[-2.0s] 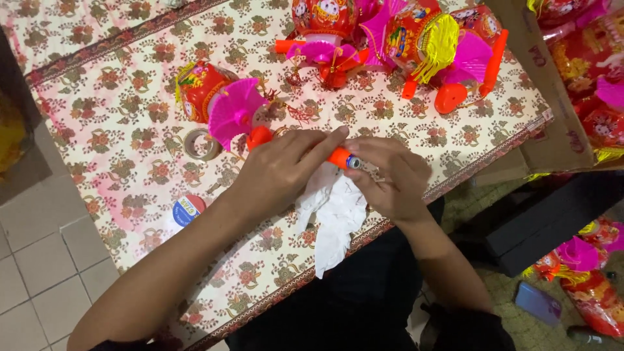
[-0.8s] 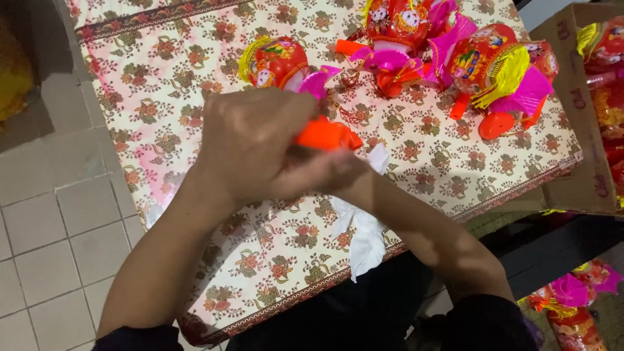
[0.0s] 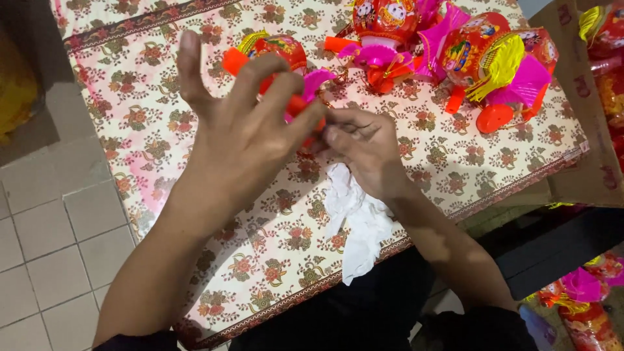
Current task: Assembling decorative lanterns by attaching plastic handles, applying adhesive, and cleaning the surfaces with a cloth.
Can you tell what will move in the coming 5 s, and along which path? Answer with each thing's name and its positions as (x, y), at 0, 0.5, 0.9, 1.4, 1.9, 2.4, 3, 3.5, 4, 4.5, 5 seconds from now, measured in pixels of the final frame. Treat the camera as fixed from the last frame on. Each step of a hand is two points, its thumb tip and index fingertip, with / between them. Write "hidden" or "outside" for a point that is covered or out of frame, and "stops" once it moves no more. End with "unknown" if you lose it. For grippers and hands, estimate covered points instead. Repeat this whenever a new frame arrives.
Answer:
orange plastic handle tube: (273, 86) (226, 71) (246, 54) (285, 78) (316, 117) (320, 121) (324, 126) (321, 131) (320, 143) (320, 130) (318, 147)
small orange handle cap: (337, 145) (337, 145) (337, 145) (344, 153) (348, 144) (348, 117) (351, 128) (353, 133) (336, 141) (351, 131) (337, 144)
left hand: (304, 115)/(308, 109) (262, 57)/(220, 41) (255, 61)/(250, 27) (290, 86)/(291, 62) (313, 119)/(329, 92) (323, 136)/(319, 114) (329, 141)/(332, 119) (321, 140)/(329, 120) (320, 138)/(305, 157) (314, 129)/(330, 120) (319, 139)/(304, 162)
right hand: (328, 136)/(318, 117) (279, 156)/(278, 158) (278, 145)/(267, 150) (329, 124)/(333, 139) (353, 145)/(329, 144) (352, 127)/(349, 107) (349, 135)/(350, 123) (346, 144)/(348, 123) (333, 148)/(332, 143) (345, 138)/(350, 122) (333, 142)/(333, 143)

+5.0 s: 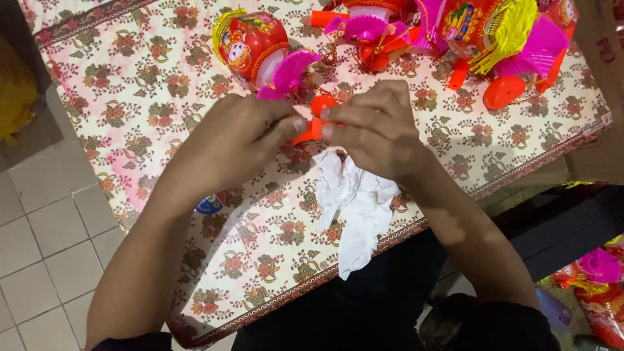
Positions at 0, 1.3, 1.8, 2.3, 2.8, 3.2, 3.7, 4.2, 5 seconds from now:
red lantern with pink roof: (259, 51) (259, 51) (259, 51) (259, 51) (259, 51) (259, 51) (259, 51) (259, 51) (288, 75)
orange plastic handle tube: (304, 133) (288, 102) (292, 92) (298, 90) (305, 97) (313, 91) (323, 102) (322, 95) (333, 140)
small orange handle cap: (323, 129) (346, 107) (357, 103) (361, 101) (363, 103) (372, 97) (367, 103) (371, 93) (364, 106)
left hand: (304, 124)/(290, 150) (273, 62)/(270, 42) (286, 91)/(270, 28) (267, 62)/(255, 10) (269, 66)/(268, 10) (286, 98)/(298, 38) (288, 95)/(293, 99) (304, 92)/(303, 81) (298, 115)/(285, 36)
right hand: (322, 126)/(320, 128) (342, 113)/(353, 104) (357, 114)/(358, 91) (353, 113)/(366, 95) (354, 114)/(373, 97) (371, 106)/(375, 87) (369, 108)/(369, 92) (369, 98)/(370, 80) (366, 85)/(366, 100)

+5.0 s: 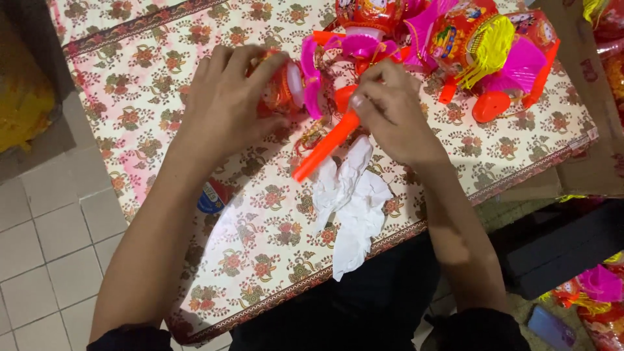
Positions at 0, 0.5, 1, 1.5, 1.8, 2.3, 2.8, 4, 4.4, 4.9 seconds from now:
red lantern with pink roof: (285, 86) (302, 100) (345, 141) (368, 161) (372, 169) (378, 161) (402, 180) (396, 194) (373, 177) (382, 174)
orange plastic handle tube: (327, 146) (460, 175) stops
white cloth: (353, 203) (353, 203) (353, 208) (389, 195) (404, 181) (374, 201) (430, 203) (424, 197) (432, 216) (380, 220)
left hand: (294, 122)/(283, 52) (278, 82)/(287, 103) (341, 151)/(336, 117) (372, 203)/(368, 143) (374, 203)/(370, 145) (369, 192)/(351, 128) (371, 176)/(383, 144) (366, 180)/(377, 152) (317, 141)/(356, 140) (358, 177)/(368, 147)
right hand: (355, 96)/(358, 111) (361, 95)/(356, 82) (364, 195)/(364, 186) (392, 199)/(415, 178) (391, 181)/(416, 149) (415, 195)/(430, 164) (450, 186)/(441, 180) (417, 188)/(418, 176) (458, 208)/(444, 190) (390, 217)/(364, 209)

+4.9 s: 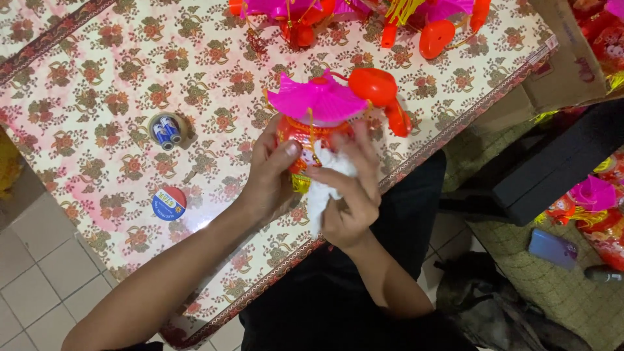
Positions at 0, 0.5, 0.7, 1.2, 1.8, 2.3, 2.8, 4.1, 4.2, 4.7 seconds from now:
red lantern with pink roof: (314, 135) (327, 148) (335, 154) (313, 135) (297, 136) (295, 139) (289, 131) (300, 138) (295, 136) (317, 136)
white cloth: (327, 183) (360, 178) (376, 166) (343, 176) (377, 168) (329, 172) (351, 157) (331, 165) (316, 187) (356, 170)
left hand: (298, 145)/(310, 111) (316, 156)/(318, 118) (329, 169)/(331, 129) (282, 122)/(310, 112) (258, 114)/(300, 114) (265, 108)/(319, 120) (241, 103)/(309, 102) (267, 112)/(319, 117) (260, 113)/(311, 114) (268, 109)/(329, 117)
right hand: (336, 178)/(308, 176) (379, 166)/(385, 131) (377, 147)/(372, 122) (322, 172)/(352, 121) (344, 148)/(378, 125) (327, 157)/(324, 154) (370, 142)/(367, 138) (343, 178)/(327, 167) (321, 190)/(309, 184) (358, 159)/(356, 150)

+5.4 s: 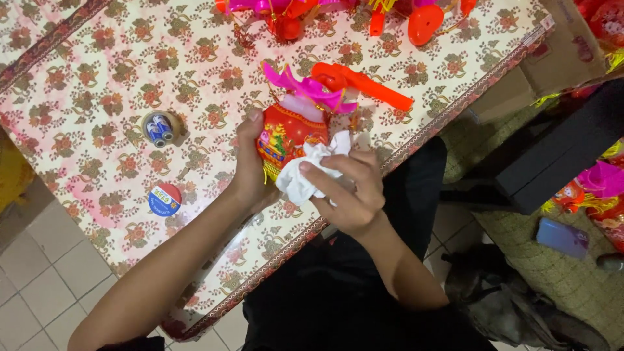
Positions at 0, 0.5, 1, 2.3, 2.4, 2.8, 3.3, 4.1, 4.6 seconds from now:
red lantern with pink roof: (294, 132) (284, 135) (268, 114) (226, 102) (230, 102) (223, 97) (240, 109) (323, 125) (322, 123)
orange plastic handle tube: (380, 93) (380, 93) (380, 93) (340, 75) (340, 78) (343, 94) (347, 102) (402, 119) (404, 122)
small orange handle cap: hidden hidden hidden (330, 43) (336, 41) (349, 45) (356, 54) (429, 117) (426, 120)
white cloth: (310, 172) (306, 181) (303, 161) stops
left hand: (255, 106)/(305, 118) (245, 103)/(301, 114) (214, 75)/(276, 83) (224, 92)/(225, 60) (218, 91)/(224, 58) (187, 84)/(215, 64) (201, 94)/(240, 73) (308, 171)/(285, 125) (307, 173)/(272, 98)
right hand: (317, 175)/(305, 169) (311, 190)/(305, 176) (317, 159)/(307, 151) (349, 91)/(369, 77) (355, 87)/(363, 56) (366, 97)/(343, 79) (368, 113)/(350, 92) (376, 148)/(402, 116) (365, 145)/(395, 113)

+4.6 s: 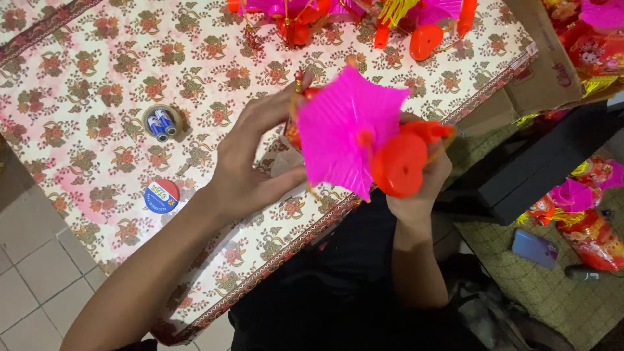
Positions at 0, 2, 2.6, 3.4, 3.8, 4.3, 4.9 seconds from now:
red lantern with pink roof: (343, 129) outside outside outside stops
orange plastic handle tube: (421, 132) outside outside outside stops
red lantern with pink roof and yellow tassel: (390, 9) (390, 9) (390, 9) (390, 9) outside outside outside
right hand: (374, 152)/(404, 124) outside outside (377, 20)/outside (361, 2)/outside (408, 3)/outside (466, 4)/outside

